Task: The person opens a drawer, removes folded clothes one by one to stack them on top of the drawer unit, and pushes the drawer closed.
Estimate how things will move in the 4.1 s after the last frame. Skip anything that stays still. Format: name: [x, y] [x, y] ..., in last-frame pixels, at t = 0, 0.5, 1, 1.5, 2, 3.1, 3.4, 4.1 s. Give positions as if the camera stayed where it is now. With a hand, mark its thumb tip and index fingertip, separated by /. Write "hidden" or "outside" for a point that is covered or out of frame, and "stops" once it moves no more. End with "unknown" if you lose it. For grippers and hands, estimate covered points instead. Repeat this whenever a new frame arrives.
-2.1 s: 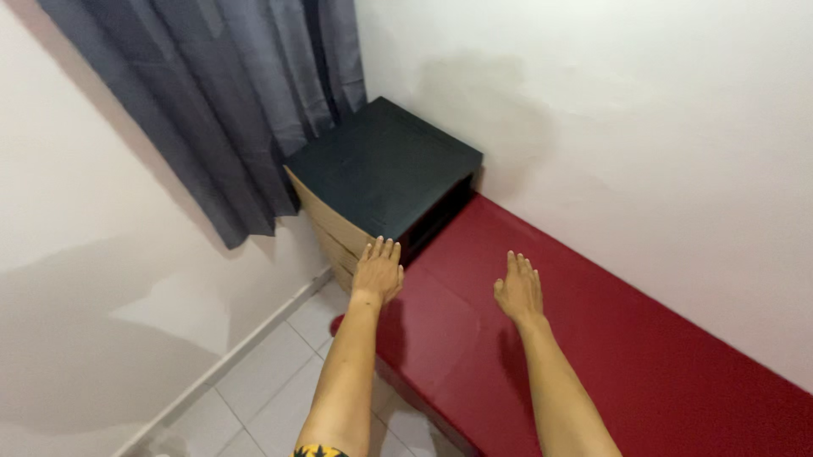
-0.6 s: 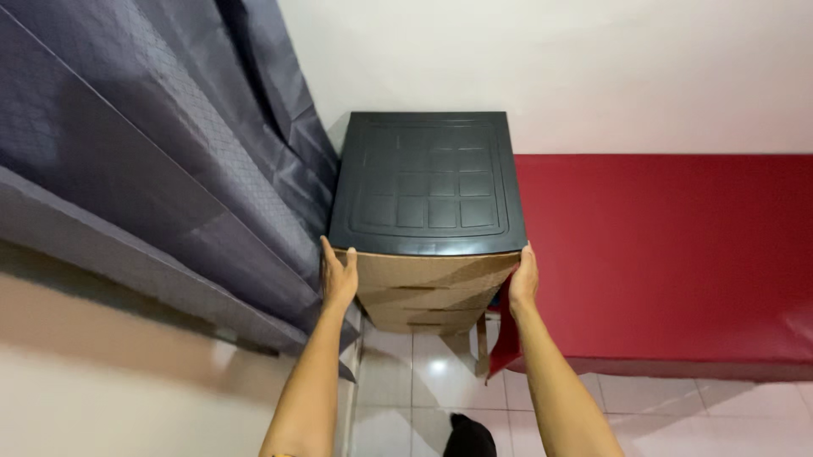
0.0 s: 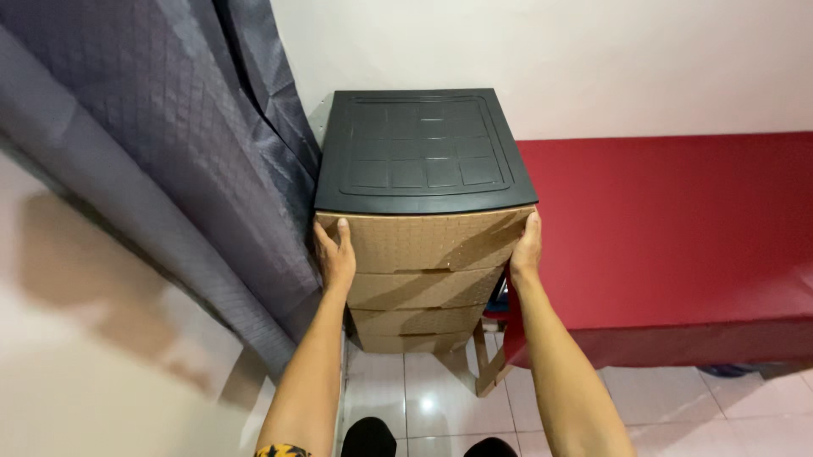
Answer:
black plastic drawer with tan front: [427, 242] [434, 282] [431, 323] [430, 327] [425, 349] [414, 417] [418, 415] [435, 431]
plain beige shirt: hidden hidden [409, 293] [409, 293] [409, 293] [409, 293] [409, 293] [408, 351]
left hand: [342, 221]/[314, 220] [345, 247]/[315, 250] [333, 309]/[312, 308] [402, 324]/[384, 295] [393, 358]/[383, 330] [377, 435]/[376, 406] [379, 434]/[372, 397] [382, 317]/[378, 297]
right hand: [537, 216]/[530, 202] [547, 240]/[537, 232] [547, 305]/[540, 301] [465, 332]/[475, 289] [471, 349]/[473, 326] [481, 431]/[486, 406] [474, 430]/[477, 399] [433, 315]/[443, 296]

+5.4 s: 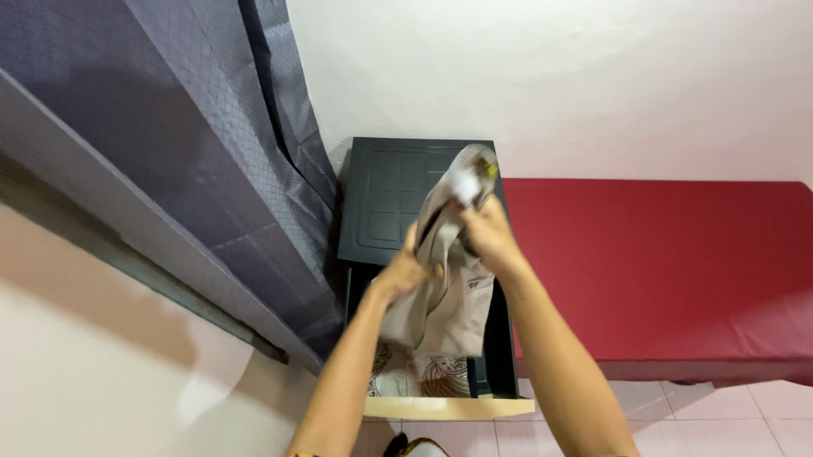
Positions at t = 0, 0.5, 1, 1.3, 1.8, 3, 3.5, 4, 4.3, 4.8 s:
plain beige shirt: [447, 260] [508, 241] [509, 193] [499, 161] [488, 112] [416, 157] stops
cream shirt with brown pattern: [419, 374] [419, 374] [419, 374] [419, 374] [419, 374] [419, 374] [415, 357] [412, 355] [407, 338] [452, 239]
left hand: [445, 276]/[424, 220] [454, 295]/[456, 293] [370, 220]/[377, 204] [362, 154]/[359, 130] [345, 109]/[355, 90] [410, 300]/[417, 293] [403, 338]/[384, 313] [401, 336]/[386, 306] [397, 301]/[401, 297] [431, 246]/[421, 186]
right hand: [456, 202]/[452, 192] [567, 120]/[563, 113] [666, 138]/[657, 129] [655, 127]/[647, 120] [614, 86]/[614, 77] [463, 268]/[466, 259] [418, 336]/[435, 315] [426, 336]/[427, 327] [429, 319]/[419, 292] [470, 182]/[467, 181]

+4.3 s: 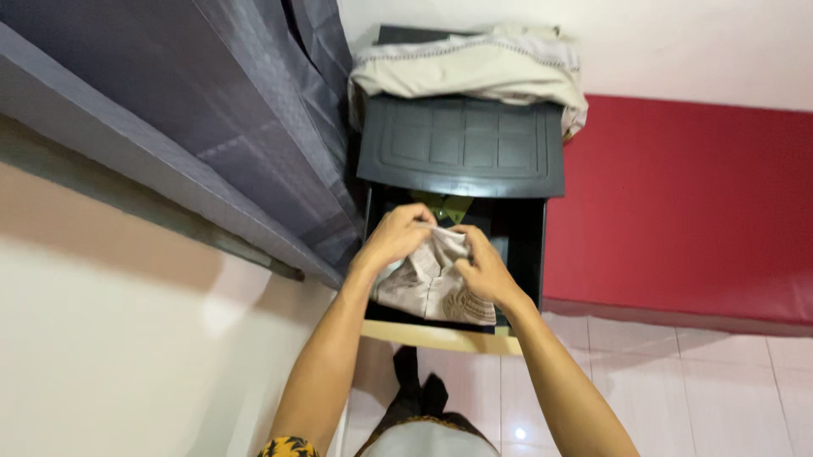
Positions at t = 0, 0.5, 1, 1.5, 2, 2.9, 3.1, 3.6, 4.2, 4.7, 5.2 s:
cream shirt with brown pattern: [432, 277] [520, 169] [626, 87] outside [509, 30] [508, 2] stops
navy shirt with white trim: hidden [436, 292] [436, 292] [436, 292] [436, 292] [436, 292] [453, 294] [450, 286] [496, 207] [549, 141] [635, 40]
left hand: [426, 236]/[430, 232] [482, 177]/[477, 99] [486, 276]/[496, 258] outside [395, 99]/[385, 62] [436, 247]/[445, 247] [427, 291]/[438, 268] [416, 271]/[414, 262] [494, 189]/[516, 163] [515, 263]/[523, 237] [451, 153]/[465, 128]
right hand: [460, 260]/[452, 229] [549, 96]/[543, 96] outside outside [596, 110]/[618, 109] [487, 240]/[483, 236] [480, 279]/[468, 263] [485, 293]/[483, 277] [483, 212]/[519, 167] [576, 48]/[600, 20] outside

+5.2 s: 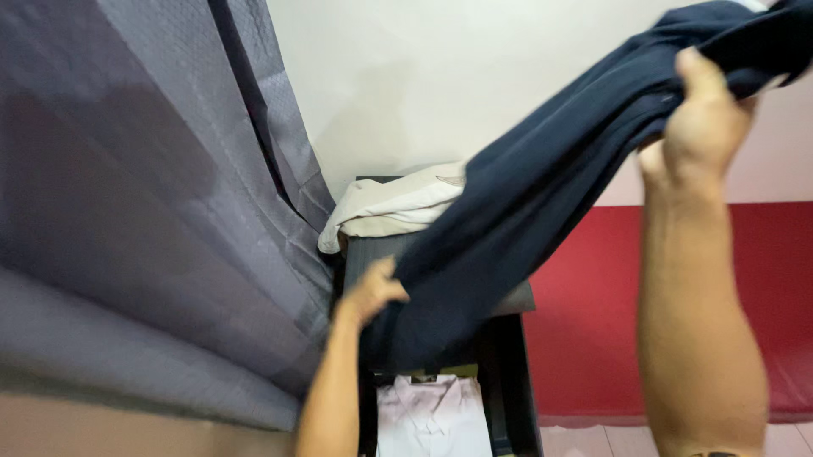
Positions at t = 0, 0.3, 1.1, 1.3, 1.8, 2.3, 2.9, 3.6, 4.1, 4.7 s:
navy shirt with white trim: [533, 197] [505, 112] [445, 169] [372, 191] stops
white shirt: [432, 416] [432, 416] [432, 416] [432, 416] [432, 416] [437, 395] [440, 316] [543, 183] [449, 148] [447, 163]
left hand: [402, 298]/[413, 269] [347, 135]/[349, 113] [377, 206]/[372, 177] [390, 237]/[394, 228] [413, 404]/[430, 379] [414, 389]/[422, 379] [450, 314]/[452, 290] [439, 280]/[444, 235] [359, 171]/[368, 137] [395, 197]/[396, 178]
right hand: [686, 57]/[710, 28] [687, 59]/[697, 47] [530, 212]/[536, 204] [487, 248]/[484, 242] [458, 398]/[441, 378] [456, 405]/[447, 388] [451, 304]/[450, 292] [674, 43]/[688, 26] [569, 154]/[591, 151] [512, 200]/[513, 192]

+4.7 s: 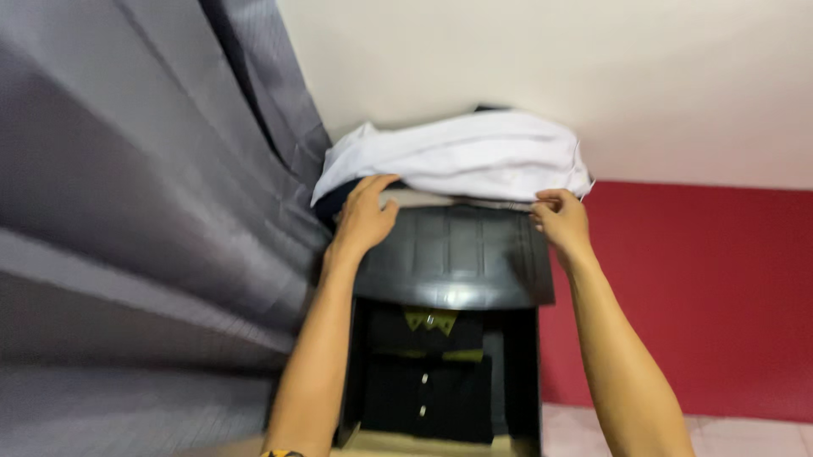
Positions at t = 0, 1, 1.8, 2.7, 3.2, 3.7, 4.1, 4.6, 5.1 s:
black shirt with white buttons: [427, 396] [425, 383] [428, 387] [497, 371] [564, 306] [541, 40] [458, 148] [450, 158] [450, 158]
green and black shirt: [428, 334] [428, 334] [428, 334] [428, 334] [428, 334] [428, 334] [428, 334] [428, 334] [439, 316]
left hand: [391, 200]/[394, 175] [405, 378]/[426, 354] [427, 363]/[421, 355] [470, 381]/[488, 341] [423, 292]/[427, 277] unknown
right hand: [536, 208]/[539, 197] [437, 384]/[433, 361] [470, 355]/[460, 352] [540, 241]/[527, 230] outside outside [628, 176]/[624, 186] [549, 225]/[553, 215] [465, 296]/[470, 297]

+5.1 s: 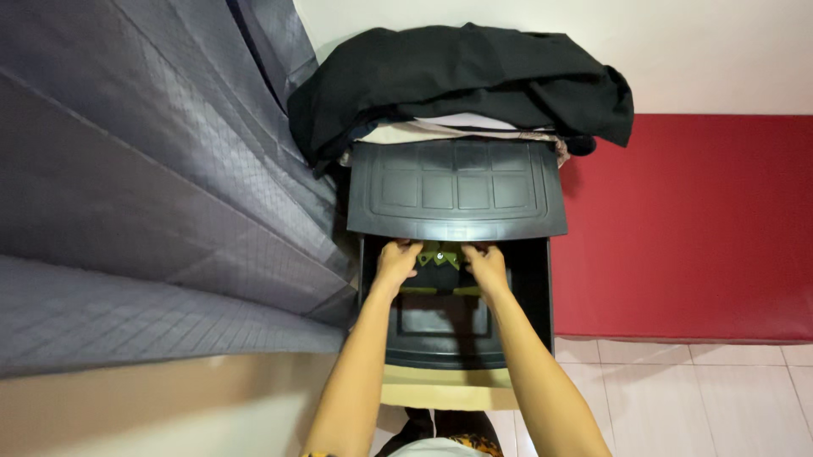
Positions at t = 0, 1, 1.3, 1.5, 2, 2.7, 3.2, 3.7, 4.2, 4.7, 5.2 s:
green and black shirt: [440, 269] [451, 308] [457, 327] [504, 346] [605, 332] outside [745, 54] [719, 77] [493, 208] [472, 204] [489, 214]
left hand: [417, 246]/[411, 243] [430, 305]/[418, 292] [468, 314]/[464, 297] [460, 299]/[447, 249] [469, 340]/[472, 307] outside [318, 45]/outside [260, 83]/[255, 30] [369, 196]/[380, 168] [497, 281]/[468, 275] [447, 232]/[441, 235]
right hand: [465, 249]/[470, 249] [467, 288]/[483, 273] [441, 323]/[461, 261] [491, 272]/[506, 231] [683, 157]/[713, 90] outside outside outside [613, 209]/[609, 207] [595, 203]/[582, 208] [604, 200]/[599, 195]

